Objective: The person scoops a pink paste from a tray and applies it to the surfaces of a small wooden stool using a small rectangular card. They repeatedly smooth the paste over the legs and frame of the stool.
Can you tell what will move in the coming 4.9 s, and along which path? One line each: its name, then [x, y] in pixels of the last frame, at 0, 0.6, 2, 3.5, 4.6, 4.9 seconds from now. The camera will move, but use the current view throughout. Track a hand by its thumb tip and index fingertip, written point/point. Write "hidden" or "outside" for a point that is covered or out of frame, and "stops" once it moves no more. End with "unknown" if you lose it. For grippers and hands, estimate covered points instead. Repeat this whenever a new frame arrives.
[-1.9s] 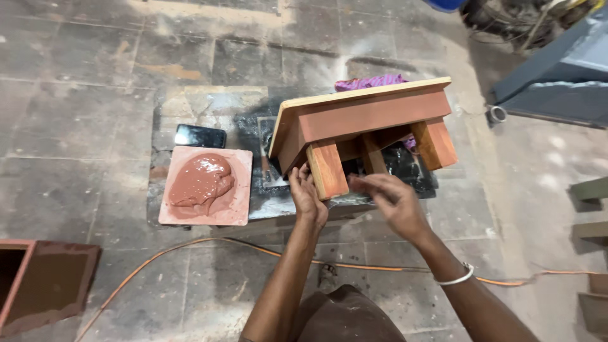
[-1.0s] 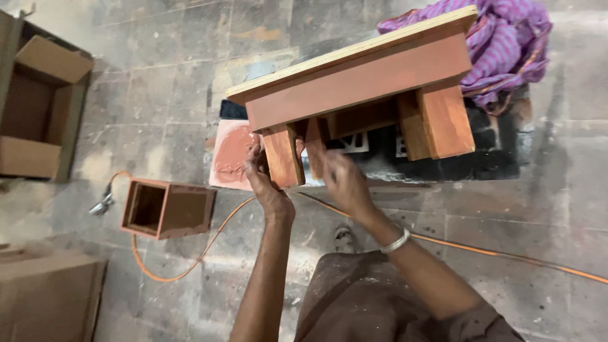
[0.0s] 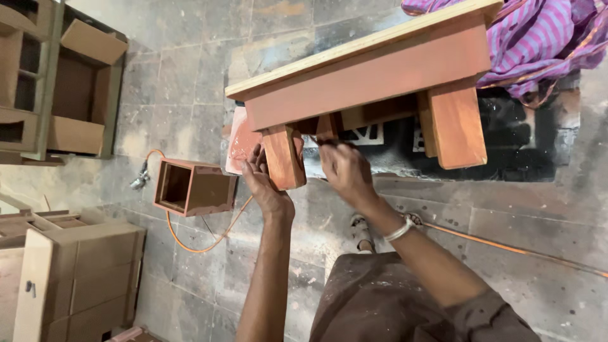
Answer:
small rectangular paste-covered scraper card: [312, 143] [325, 126] [304, 164] [274, 211] [306, 151] [357, 184]
left hand: [240, 163]/[259, 143] [242, 163]/[261, 144] [236, 163]/[259, 141] [229, 174]/[252, 148] [238, 165]/[258, 141] [241, 165]/[241, 143]
right hand: [329, 158]/[326, 154] [320, 128]/[317, 124] [319, 169]/[301, 155] [282, 218]/[267, 205] [313, 155]/[307, 145] [360, 183]/[350, 181]

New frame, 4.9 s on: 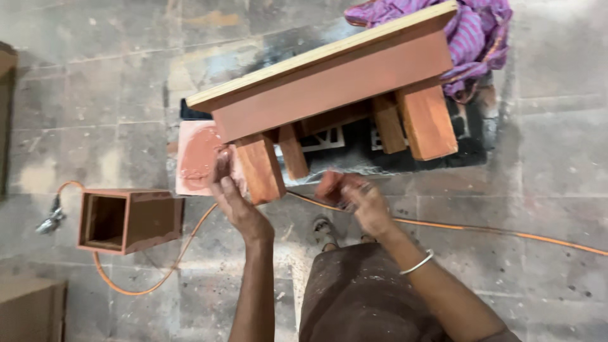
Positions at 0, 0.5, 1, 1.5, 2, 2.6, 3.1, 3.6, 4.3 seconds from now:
small rectangular paste-covered scraper card: [337, 189] [366, 177] [391, 167] [413, 158] [422, 139] hidden hidden hidden hidden
left hand: [225, 179]/[220, 154] [370, 113]/[360, 35] [337, 92]/[353, 24] [340, 67]/[333, 4] [348, 69]/outside [332, 59]/outside [334, 62]/outside [339, 62]/outside [337, 49]/outside
right hand: [341, 188]/[330, 186] [407, 140]/[394, 126] [425, 138]/[427, 124] [423, 164]/[411, 157] [425, 130]/[426, 123] [395, 101]/[400, 92] [407, 142]/[404, 135] [380, 94]/[381, 81] [370, 134]/[377, 120]

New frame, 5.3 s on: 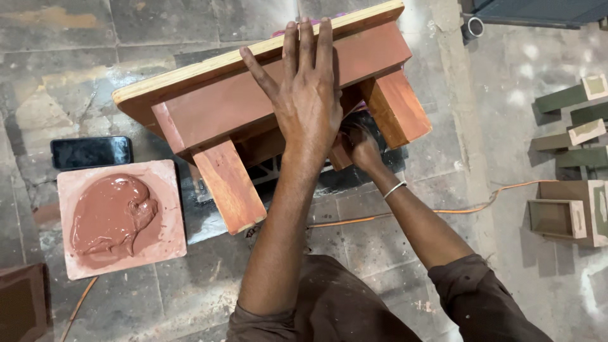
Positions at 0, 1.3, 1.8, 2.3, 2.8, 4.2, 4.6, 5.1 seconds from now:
small rectangular paste-covered scraper card: hidden [341, 141] [344, 144] [355, 170] [361, 147] [422, 102] [362, 137] [326, 144]
left hand: [318, 80]/[317, 20] [320, 80]/[314, 20] [324, 100]/[315, 28] [326, 99]/[321, 27] [337, 102]/[331, 33] [292, 166]/[254, 130] [260, 117]/[254, 100] [270, 112]/[261, 96]
right hand: [343, 136]/[341, 128] [349, 155]/[336, 137] [344, 154]/[339, 136] [367, 173]/[351, 166] [369, 147]/[363, 148] [429, 118]/[427, 92] [380, 142]/[359, 124] [343, 151]/[324, 129]

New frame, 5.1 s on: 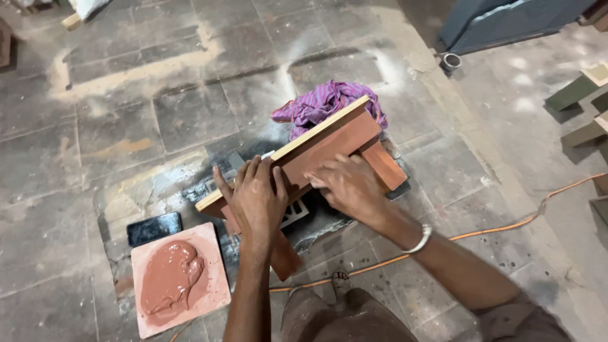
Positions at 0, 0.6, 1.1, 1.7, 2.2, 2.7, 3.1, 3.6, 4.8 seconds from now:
small rectangular paste-covered scraper card: [318, 181] [391, 126] [378, 143] [377, 150] [320, 183] [315, 151] [299, 167] [308, 159] [241, 253]
left hand: [274, 168]/[266, 159] [297, 158]/[282, 141] [292, 159]/[276, 145] [284, 161]/[274, 146] [265, 163]/[274, 144] [242, 171]/[256, 148] [196, 191]/[206, 176] [187, 201]/[188, 180] [183, 210]/[183, 190]
right hand: [333, 184]/[313, 171] [407, 133]/[394, 121] [390, 145]/[373, 135] [389, 149]/[370, 142] [340, 184]/[318, 175] [312, 153]/[317, 152] [315, 171]/[289, 160] [314, 166]/[306, 154] [248, 250]/[224, 236]

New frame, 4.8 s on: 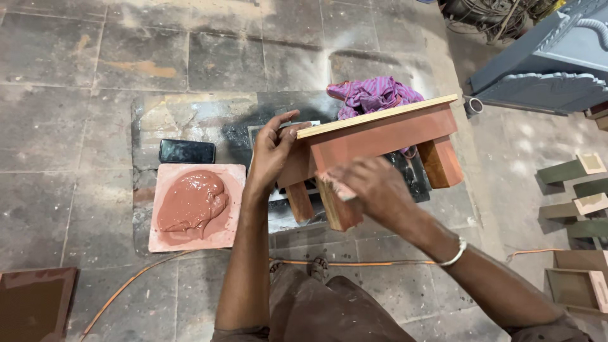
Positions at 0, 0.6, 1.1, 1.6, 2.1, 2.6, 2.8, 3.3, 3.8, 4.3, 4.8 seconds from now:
small rectangular paste-covered scraper card: [339, 187] [339, 190] [341, 191] [331, 171] [343, 183] [328, 193] [322, 197] [404, 161] [414, 187] [425, 155] [418, 89]
left hand: [295, 130]/[298, 112] [297, 126]/[299, 109] [300, 128]/[302, 110] [298, 126]/[302, 110] [301, 128]/[304, 112] [301, 130]/[305, 115] [296, 132]/[300, 116] [333, 181]/[338, 168] [386, 179]/[398, 165] [409, 146]/[418, 136] [402, 76]/[412, 67]
right hand: [345, 187]/[330, 166] [354, 196]/[336, 175] [351, 190]/[339, 164] [339, 170]/[331, 159] [343, 186]/[341, 163] [367, 159]/[360, 140] [335, 203]/[320, 180] [415, 160]/[410, 153] [485, 173]/[482, 151] [485, 176]/[479, 152] [448, 115]/[450, 98]

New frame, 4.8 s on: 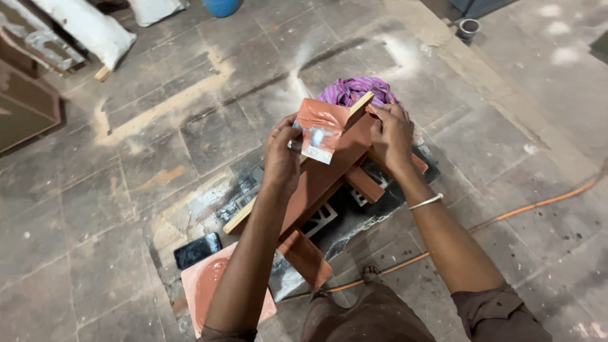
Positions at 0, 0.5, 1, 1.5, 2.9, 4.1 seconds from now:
small rectangular paste-covered scraper card: [320, 130] [315, 131] [310, 133] [307, 136] [334, 245] [266, 179]
left hand: [296, 131]/[305, 114] [293, 130]/[304, 114] [288, 129]/[302, 115] [284, 132]/[299, 118] [313, 229]/[331, 212] [244, 172]/[264, 156]
right hand: [377, 122]/[369, 107] [378, 119]/[371, 102] [381, 119]/[371, 105] [347, 156]/[344, 144] [379, 263]/[358, 233] [296, 195]/[297, 186]

